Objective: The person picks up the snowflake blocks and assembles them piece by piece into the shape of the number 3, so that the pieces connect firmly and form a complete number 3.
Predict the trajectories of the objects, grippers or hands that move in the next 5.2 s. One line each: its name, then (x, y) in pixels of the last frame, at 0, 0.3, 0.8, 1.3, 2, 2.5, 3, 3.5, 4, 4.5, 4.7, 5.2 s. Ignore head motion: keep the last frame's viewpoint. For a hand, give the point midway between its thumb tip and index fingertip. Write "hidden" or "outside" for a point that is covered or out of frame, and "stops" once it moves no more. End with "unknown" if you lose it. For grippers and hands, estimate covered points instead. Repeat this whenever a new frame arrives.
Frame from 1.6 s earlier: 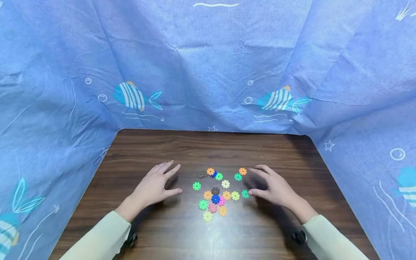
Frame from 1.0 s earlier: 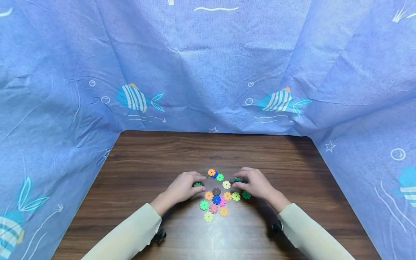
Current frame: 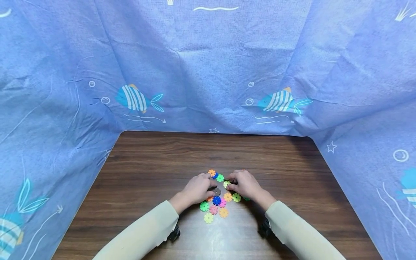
brown snowflake block: (217, 191) (217, 191) (215, 189) (214, 184) (213, 183) (212, 184) (212, 185) (211, 186) stops
yellow snowflake block: (227, 185) (227, 185) (228, 185) (225, 182) (219, 184) (219, 187) (218, 182) (212, 179) (209, 180) (211, 182) stops
orange snowflake block: (228, 196) (228, 196) (228, 196) (228, 196) (228, 196) (228, 196) (228, 196) (228, 196) (227, 195) (224, 180) stops
left hand: (217, 193) (216, 193) (215, 189) (212, 185) (212, 186) (215, 189) (214, 184) (209, 186) stops
right hand: (226, 185) (226, 186) (229, 184) (227, 183) (220, 184) (218, 185) (221, 179) (227, 198) (226, 197) (226, 182) (225, 181) (223, 180)

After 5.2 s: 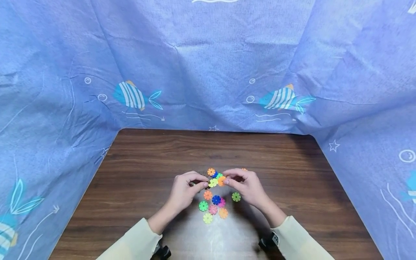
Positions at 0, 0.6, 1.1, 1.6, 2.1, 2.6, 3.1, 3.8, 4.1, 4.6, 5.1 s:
brown snowflake block: (207, 187) hidden hidden (208, 195) stops
yellow snowflake block: (213, 183) (214, 184) (215, 188) (209, 189) (209, 189) (209, 188) (209, 188) (209, 190) (210, 191) (210, 191) (208, 188)
orange snowflake block: (222, 181) (220, 182) (217, 185) (210, 182) (209, 182) (209, 181) (209, 180) (210, 182) (212, 184) (212, 183) (209, 180)
teal green snowflake block: hidden hidden hidden hidden (239, 177) (228, 171) (218, 175) (218, 177) (218, 178) (217, 177) (220, 172)
right hand: (223, 181) (221, 184) (219, 185) (228, 177) (240, 180) (230, 173) (220, 176) (219, 179) (219, 179) (218, 180) (222, 174)

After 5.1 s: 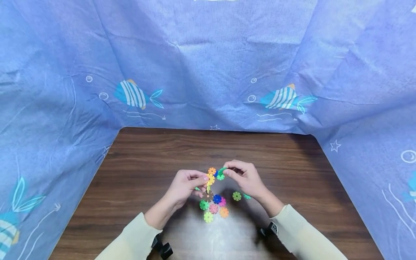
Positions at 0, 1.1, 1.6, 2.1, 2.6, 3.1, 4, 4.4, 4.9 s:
orange snowflake block: (211, 179) (211, 186) (212, 185) (203, 179) (202, 176) (203, 177) (206, 181) stops
teal green snowflake block: (221, 171) (216, 180) (216, 180) (207, 171) (204, 170) (206, 170) (210, 173) stops
green snowflake block: (220, 176) (220, 176) (220, 176) (220, 176) (220, 175) (224, 175) (215, 168) (213, 169) (213, 171)
left hand: (210, 181) (210, 186) (212, 186) (203, 181) (202, 176) (203, 175) stops
right hand: (223, 173) (217, 182) (217, 183) (221, 174) (219, 177) (223, 175) (217, 167) (214, 167) (212, 170)

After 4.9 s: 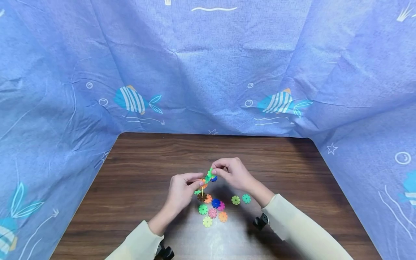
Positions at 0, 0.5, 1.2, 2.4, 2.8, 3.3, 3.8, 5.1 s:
brown snowflake block: (203, 197) (208, 199) (213, 199) (213, 205) (213, 209) (214, 209) (219, 210) (209, 193)
yellow snowflake block: (203, 192) (207, 194) (209, 195) (208, 200) (209, 203) (208, 202) (214, 206) (203, 192)
orange snowflake block: (203, 185) (206, 188) (203, 190) (203, 194) (203, 196) (203, 196) (206, 201) (196, 190)
teal green snowflake block: (207, 179) (208, 181) (203, 182) (202, 186) (203, 188) (203, 188) (204, 193) (193, 184)
green snowflake block: (211, 173) (208, 175) (202, 174) (203, 178) (204, 180) (204, 179) (204, 185) (191, 179)
orange snowflake block: hidden hidden (244, 180) (221, 166) (210, 173) (211, 176) (209, 178) (192, 172)
left hand: (203, 180) (206, 184) (202, 178) (202, 181) (202, 181) (203, 181) (204, 183) (190, 180)
right hand: (211, 173) (208, 174) (225, 169) (222, 167) (211, 173) (209, 175) (206, 178) (211, 176)

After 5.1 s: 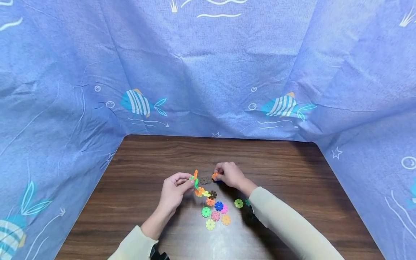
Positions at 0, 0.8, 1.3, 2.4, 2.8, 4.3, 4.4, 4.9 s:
brown snowflake block: (213, 195) (208, 202) (208, 203) (211, 199) (213, 199) (218, 209) (218, 209) (222, 208)
yellow snowflake block: (206, 194) (204, 199) (204, 200) (205, 197) (207, 198) (210, 206) (210, 206) (214, 206)
orange snowflake block: (200, 192) (199, 195) (199, 195) (200, 195) (200, 196) (204, 203) (204, 203) (207, 203)
teal green snowflake block: (196, 186) (199, 188) (200, 189) (197, 190) (197, 191) (200, 196) stops
green snowflake block: (194, 181) (198, 182) (200, 182) (195, 186) (193, 185) (198, 188) stops
orange snowflake block: (196, 174) (203, 177) (205, 179) (198, 178) (196, 178) (200, 181) stops
orange snowflake block: (215, 176) (211, 171) (209, 173) (200, 171) (198, 171) (204, 174) stops
blue snowflake block: (219, 180) (219, 180) (219, 180) (219, 180) (219, 178) (213, 170) stops
left hand: (193, 182) (198, 181) (200, 182) (198, 175) (196, 174) (202, 175) stops
right hand: (214, 178) (212, 170) (210, 173) (214, 170) (218, 178) (214, 172) stops

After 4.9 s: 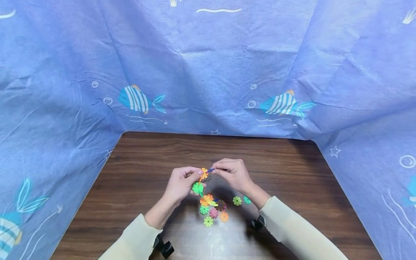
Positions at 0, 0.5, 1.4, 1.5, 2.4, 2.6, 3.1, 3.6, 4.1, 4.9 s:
brown snowflake block: (220, 206) (214, 206) (210, 193) (210, 195) (217, 201) (218, 202) (222, 203) (220, 203) (216, 194) (199, 200)
yellow snowflake block: (213, 204) (206, 204) (202, 192) (202, 194) (210, 199) (210, 200) (214, 202) (213, 202) (209, 191) (193, 201)
orange snowflake block: (206, 201) (200, 202) (196, 193) (195, 194) (203, 198) (203, 199) (207, 200) (206, 201) (202, 191) (186, 201)
teal green snowflake block: (202, 195) (195, 196) (191, 188) (190, 189) (198, 193) (199, 193) (202, 194) (202, 196) (197, 189) (181, 197)
green snowflake block: (198, 188) (191, 191) (186, 183) (186, 183) (194, 188) (194, 188) (198, 189) (198, 190) (193, 185) (177, 193)
orange snowflake block: (201, 180) (193, 183) (187, 175) (187, 175) (196, 180) (196, 180) (200, 181) (199, 183) (194, 180) (177, 186)
orange snowflake block: (203, 173) (196, 177) (188, 168) (188, 168) (198, 173) (198, 173) (203, 174) (201, 176) (193, 178) (180, 181)
blue snowflake block: (211, 170) (202, 172) (193, 163) (194, 163) (204, 169) (204, 169) (209, 170) (206, 171) (197, 173) (184, 174)
brown snowflake block: (208, 178) (208, 178) (209, 177) (211, 172) (212, 165) (211, 165) (213, 166) (210, 168) (204, 166) (185, 170)
left hand: (203, 174) (196, 177) (186, 168) (187, 168) (196, 174) (197, 174) (202, 174) (200, 173) (203, 168) (186, 171)
right hand: (211, 172) (208, 171) (207, 178) (209, 177) (214, 165) (214, 164) (215, 165) (211, 166) (205, 165) (204, 179)

